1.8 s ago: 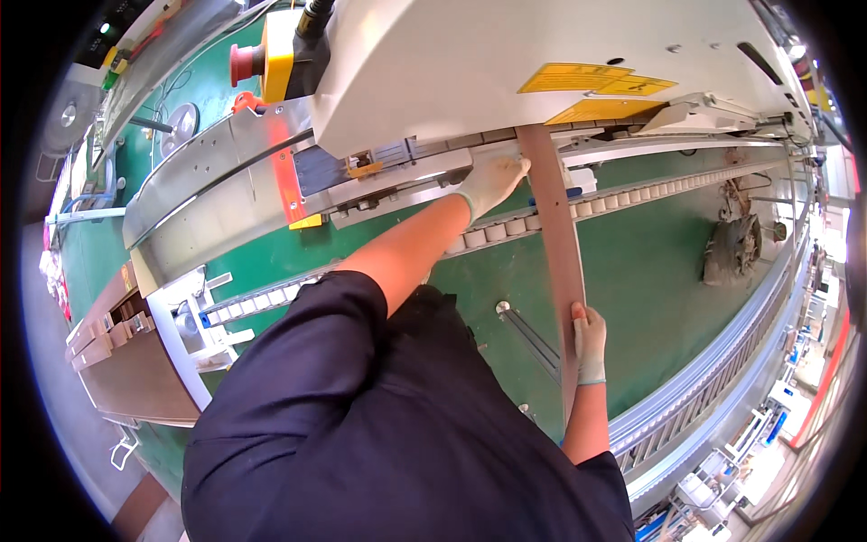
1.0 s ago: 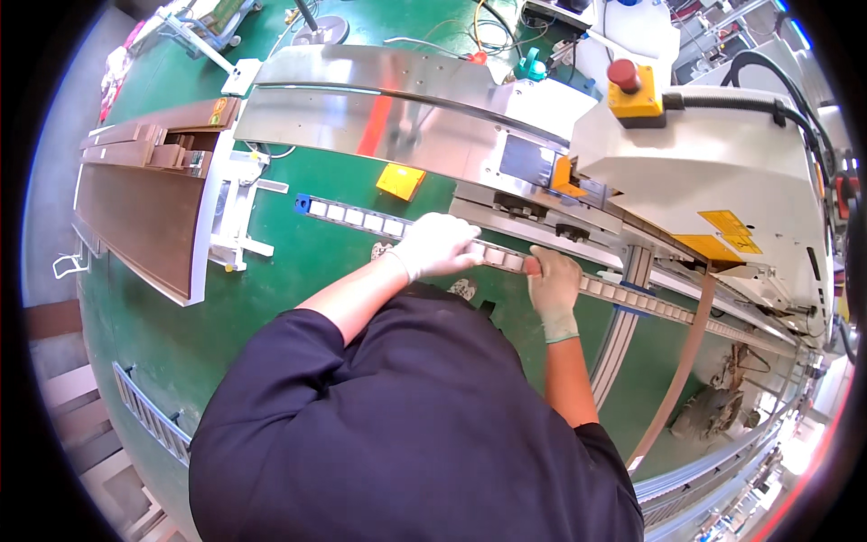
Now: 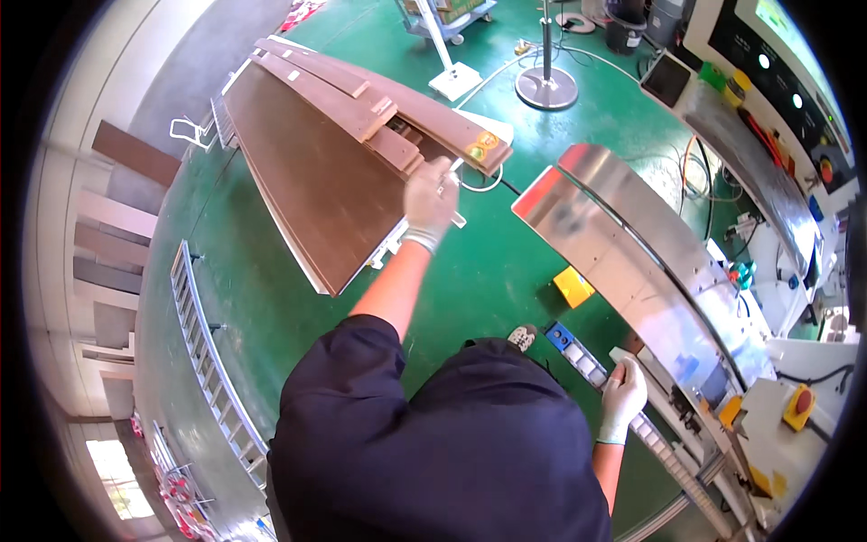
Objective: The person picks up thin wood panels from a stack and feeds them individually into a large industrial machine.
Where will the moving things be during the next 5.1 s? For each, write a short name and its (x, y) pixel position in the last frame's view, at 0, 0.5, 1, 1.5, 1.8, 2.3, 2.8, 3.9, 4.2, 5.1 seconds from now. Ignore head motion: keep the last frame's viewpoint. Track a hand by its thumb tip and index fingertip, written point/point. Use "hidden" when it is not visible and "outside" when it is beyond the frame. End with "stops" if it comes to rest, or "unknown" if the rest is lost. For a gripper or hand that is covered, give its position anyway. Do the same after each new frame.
narrow brown wood panel: (325, 98) (317, 93) (317, 126) (376, 178) (427, 246) (592, 439) (580, 487) (653, 450) (663, 454) (691, 510)
left hand: (453, 176)/(449, 165) (365, 136)/(368, 141) (434, 221)/(440, 221) (495, 261)/(516, 271) (417, 203)/(436, 199) (584, 444)/(592, 440) (586, 487)/(580, 481) (661, 395)/(655, 394) (674, 407)/(662, 408) (713, 452)/(704, 458)
right hand: (621, 366)/(623, 363) (619, 362)/(622, 361) (572, 333)/(575, 322) (610, 338)/(602, 330) (655, 468)/(651, 460) outside outside (552, 512)/(531, 519) (558, 521)/(535, 529) outside

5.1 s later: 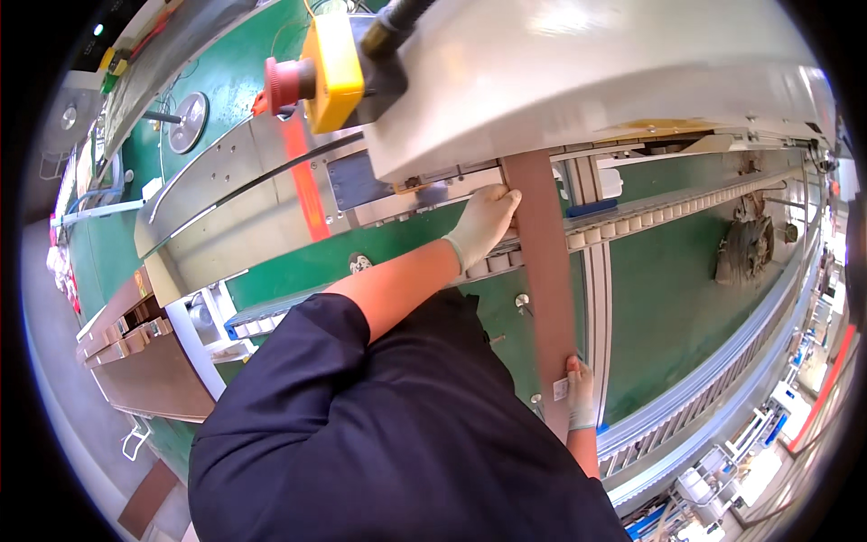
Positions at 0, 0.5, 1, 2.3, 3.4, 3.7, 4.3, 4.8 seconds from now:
narrow brown wood panel: (551, 295) (647, 348) (647, 348) hidden hidden hidden hidden hidden
narrow brown wood panel: hidden hidden hidden (100, 378) (151, 375) (183, 345) (315, 352) (325, 337)
left hand: (517, 193)/(522, 207) (557, 253)/(559, 226) (363, 307)/(355, 273) (135, 339)/(139, 345) (168, 365)/(174, 342) (156, 310)/(166, 295) (276, 265)/(292, 260) (312, 257)/(329, 263)
right hand: (570, 358)/(563, 364) (585, 281)/(605, 269) (399, 270)/(409, 264) (269, 288)/(278, 285) (322, 310)/(348, 311) (477, 353)/(484, 370) (442, 457)/(442, 465) (420, 429)/(423, 435)

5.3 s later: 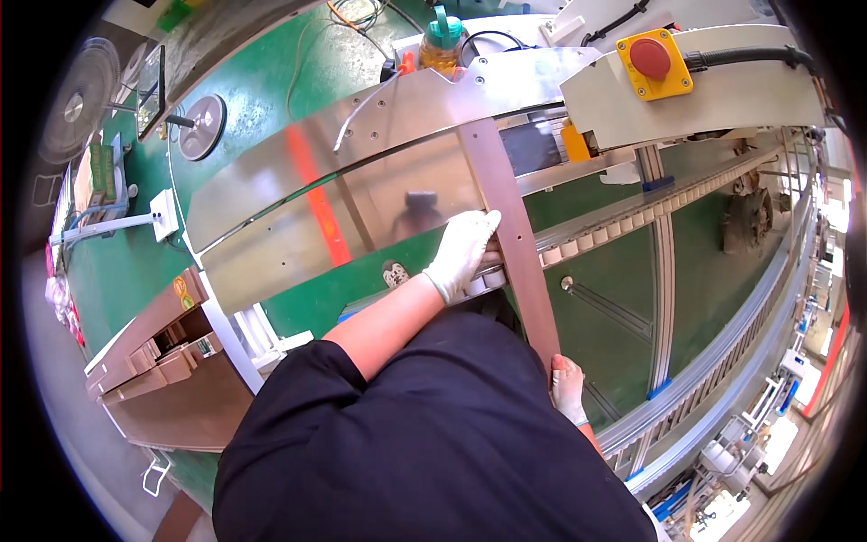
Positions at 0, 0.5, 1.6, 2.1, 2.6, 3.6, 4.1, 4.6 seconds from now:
narrow brown wood panel: (526, 271) (577, 241) (680, 237) (729, 239) hidden hidden hidden hidden
bundle of narrow brown wood panels: hidden hidden hidden hidden (172, 334) (172, 334) (166, 354) (176, 367)
left hand: (496, 212)/(504, 227) (547, 197)/(550, 213) (644, 186)/(635, 189) (480, 242)/(464, 246) (416, 279)/(410, 280) (222, 362)/(233, 349) (218, 354)/(221, 330) (233, 379)/(237, 351)
right hand: (555, 356)/(556, 369) (593, 338)/(588, 355) (684, 264)/(678, 271) (524, 255)/(524, 236) (486, 248)/(489, 240) (181, 325)/(196, 332) (193, 334)/(211, 343) (224, 345)/(239, 355)

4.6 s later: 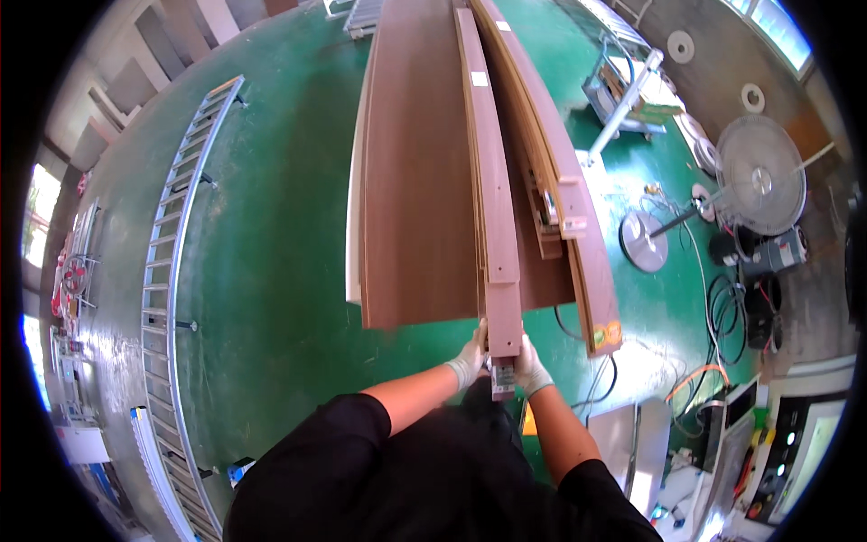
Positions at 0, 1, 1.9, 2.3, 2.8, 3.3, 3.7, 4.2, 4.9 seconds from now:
narrow brown wood panel: (490, 142) (492, 217) (466, 511) outside outside outside outside outside outside
bundle of narrow brown wood panels: (492, 190) (484, 299) stops
left hand: (481, 314)/(501, 321) (435, 377)/(442, 388) (468, 456)/(492, 460) (495, 539)/outside outside outside outside outside outside
right hand: (522, 323)/(497, 324) (480, 357)/(512, 324) outside outside outside outside outside outside outside

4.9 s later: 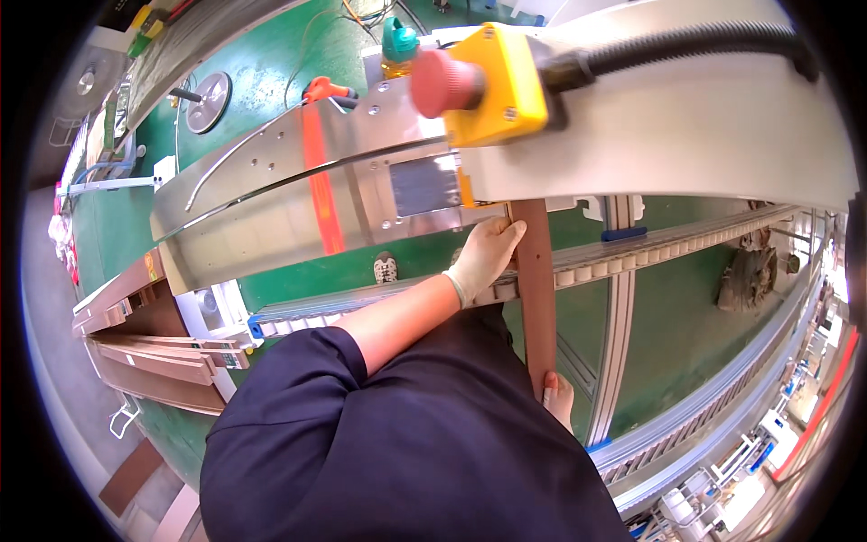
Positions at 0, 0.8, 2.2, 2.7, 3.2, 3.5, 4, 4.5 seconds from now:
narrow brown wood panel: (536, 285) (716, 455) (716, 455) (716, 455) (716, 455) (716, 455) (716, 455) hidden
narrow brown wood panel: (152, 362) (152, 362) (160, 379) (196, 384) (295, 388) (419, 378) (451, 382) (416, 337)
left hand: (520, 224)/(516, 243) (492, 240)/(487, 236) (255, 364)/(268, 345) (216, 360)/(225, 342) (372, 391)/(391, 375) (445, 435)/(453, 434) (462, 423)/(459, 422) (360, 284)/(366, 275)
right hand: (550, 373)/(543, 383) (579, 256)/(593, 237) (252, 349)/(240, 336) (382, 352)/(386, 336) (591, 428)/(591, 423) (542, 488)/(541, 486) (516, 488)/(524, 487) (456, 406)/(462, 408)

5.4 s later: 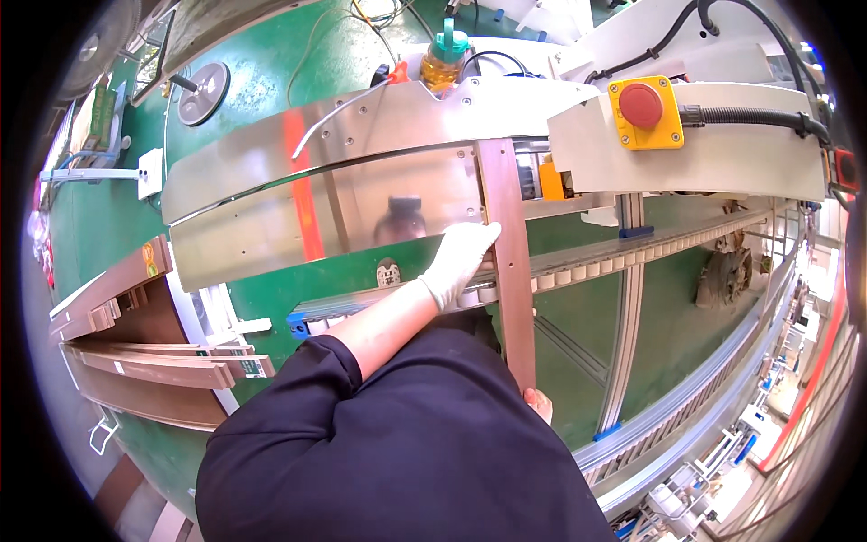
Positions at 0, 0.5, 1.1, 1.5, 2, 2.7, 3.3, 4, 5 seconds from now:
narrow brown wood panel: (515, 285) (580, 269) (668, 283) (705, 320) stops
narrow brown wood panel: (146, 370) (146, 370) (146, 370) (146, 370) (146, 370) (147, 389) (180, 402) (351, 400) (513, 376)
left hand: (497, 225)/(503, 237) (555, 215)/(544, 239) (625, 204)/(613, 213) (538, 241)/(533, 235) (297, 333)/(279, 318) (221, 381)/(213, 361) (354, 366)/(336, 334) (380, 411)/(379, 393) (518, 400)/(542, 381)
right hand: (527, 391)/(523, 405) (574, 372)/(564, 386) (628, 333)/(621, 335) (585, 279)/(595, 261) (514, 269)/(514, 254) (391, 297)/(389, 279) (371, 340)/(361, 318) (639, 379)/(640, 369) (531, 426)/(539, 415)

